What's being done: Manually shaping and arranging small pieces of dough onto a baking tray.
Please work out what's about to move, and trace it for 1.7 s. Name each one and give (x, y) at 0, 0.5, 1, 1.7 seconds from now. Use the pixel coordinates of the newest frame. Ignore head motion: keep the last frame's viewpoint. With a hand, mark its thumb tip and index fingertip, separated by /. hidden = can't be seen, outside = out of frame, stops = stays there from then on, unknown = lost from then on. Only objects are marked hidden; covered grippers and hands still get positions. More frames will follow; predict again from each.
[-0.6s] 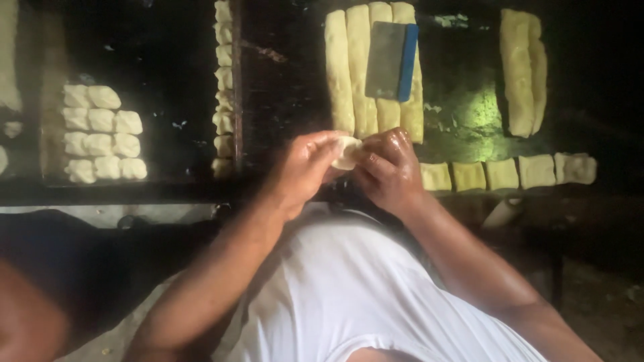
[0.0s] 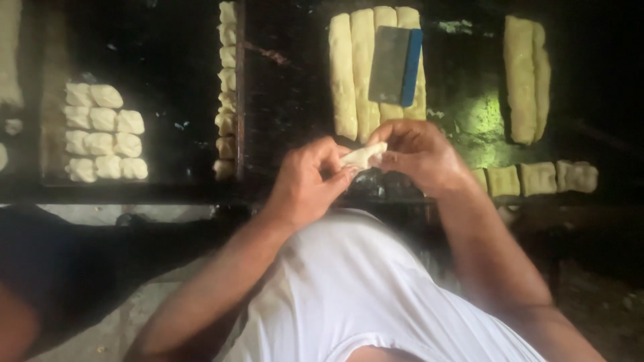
small pale dough piece: (362, 157) (348, 152) (324, 164) (303, 104)
left hand: (356, 170)/(348, 160) (350, 158)/(357, 140) (311, 163)/(300, 130) (221, 217)/(208, 193)
right hand: (375, 160)/(371, 143) (363, 174)/(366, 163) (335, 166)/(321, 149) (306, 101)/(302, 87)

